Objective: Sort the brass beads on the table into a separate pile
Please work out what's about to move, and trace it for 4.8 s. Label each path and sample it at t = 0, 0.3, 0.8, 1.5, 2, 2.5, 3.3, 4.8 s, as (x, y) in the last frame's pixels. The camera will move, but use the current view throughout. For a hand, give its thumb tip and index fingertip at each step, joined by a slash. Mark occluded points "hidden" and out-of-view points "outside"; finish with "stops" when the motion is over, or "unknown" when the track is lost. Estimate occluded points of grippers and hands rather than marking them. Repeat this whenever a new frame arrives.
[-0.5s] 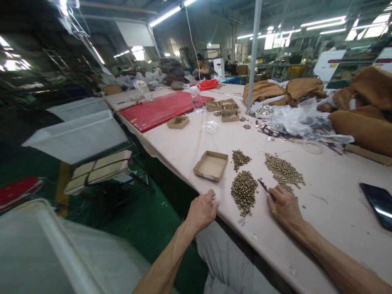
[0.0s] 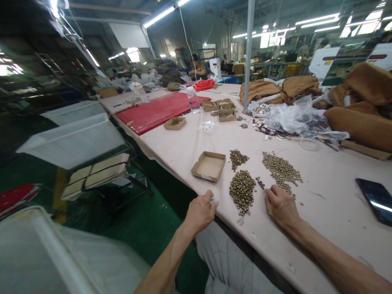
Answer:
thin black sorting tool: (263, 187) (265, 188) (264, 188) (262, 182) (265, 175) (262, 196) (263, 191) (261, 184)
right hand: (269, 196)/(268, 197) (273, 198)/(271, 199) (271, 197)/(269, 197) (269, 190)/(266, 188) (271, 182)/(268, 181) (271, 205)/(267, 202) (270, 198)/(266, 195) (267, 191)/(264, 188)

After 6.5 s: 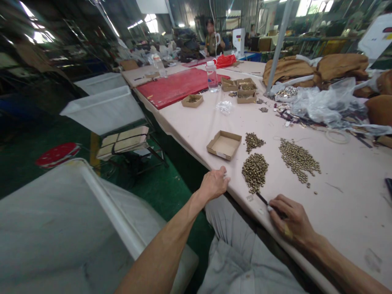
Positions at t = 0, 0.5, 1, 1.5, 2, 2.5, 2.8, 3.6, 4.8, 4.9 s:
thin black sorting tool: (265, 202) (267, 195) (267, 192) (272, 188) (270, 187) (271, 188) (272, 188) (272, 187) stops
right hand: (274, 212)/(269, 207) (275, 205)/(271, 200) (274, 200)/(270, 196) (278, 197)/(275, 195) (277, 197)/(274, 193) (278, 199)/(274, 195) (279, 198)/(275, 194) (277, 196)/(273, 193) stops

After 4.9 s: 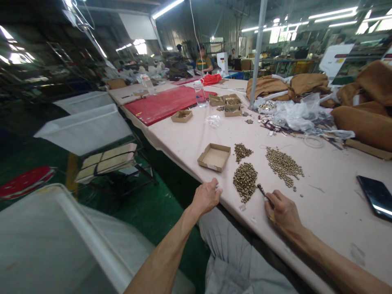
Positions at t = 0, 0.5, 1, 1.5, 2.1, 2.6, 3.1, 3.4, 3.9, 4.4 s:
thin black sorting tool: (263, 193) (272, 182) (261, 194) (261, 192) (259, 190) (261, 188) (262, 189) (262, 185) (265, 175) (266, 172)
right hand: (269, 201)/(266, 199) (278, 190)/(276, 188) (269, 202)/(265, 199) (268, 201)/(264, 198) (266, 196)/(263, 194) (266, 195)/(264, 194) (268, 196)/(266, 194) (268, 191)/(265, 189) (270, 181)/(269, 180) (271, 178)/(270, 175)

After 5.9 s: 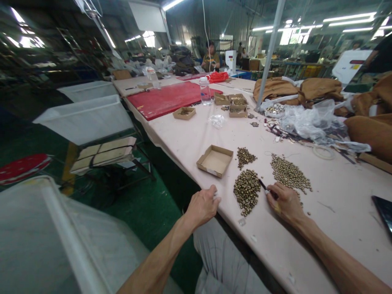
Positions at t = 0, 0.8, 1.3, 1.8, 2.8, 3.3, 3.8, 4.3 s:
thin black sorting tool: (264, 186) (261, 179) (264, 174) (268, 164) (259, 180) stops
right hand: (270, 193)/(267, 191) (266, 186)/(264, 185) (270, 181)/(269, 181) (274, 171)/(272, 169) (265, 187)/(263, 186) (265, 184)/(263, 184) (264, 184)/(262, 182) (264, 184)/(261, 181)

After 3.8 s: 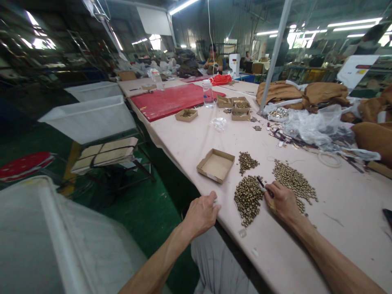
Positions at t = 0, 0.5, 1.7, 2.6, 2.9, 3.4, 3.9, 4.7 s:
thin black sorting tool: (262, 185) (262, 185) (262, 179) (263, 175) (278, 174) (255, 178) (255, 179) (261, 178)
right hand: (268, 192)/(265, 190) (267, 192)/(264, 189) (267, 189)/(264, 186) (268, 182)/(266, 182) (282, 183)/(280, 179) (261, 184)/(258, 183) (262, 186)/(259, 184) (267, 187)/(264, 184)

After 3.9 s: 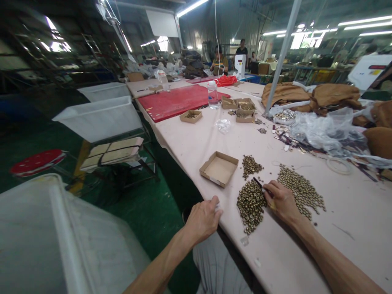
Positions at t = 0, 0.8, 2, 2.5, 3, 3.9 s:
thin black sorting tool: (259, 184) (265, 183) (261, 184) (277, 178) (279, 216) (275, 210)
right hand: (267, 192)/(263, 189) (272, 193)/(269, 189) (268, 191)/(265, 189) (280, 186)/(280, 186) (290, 228)/(288, 225) (283, 221)/(280, 216)

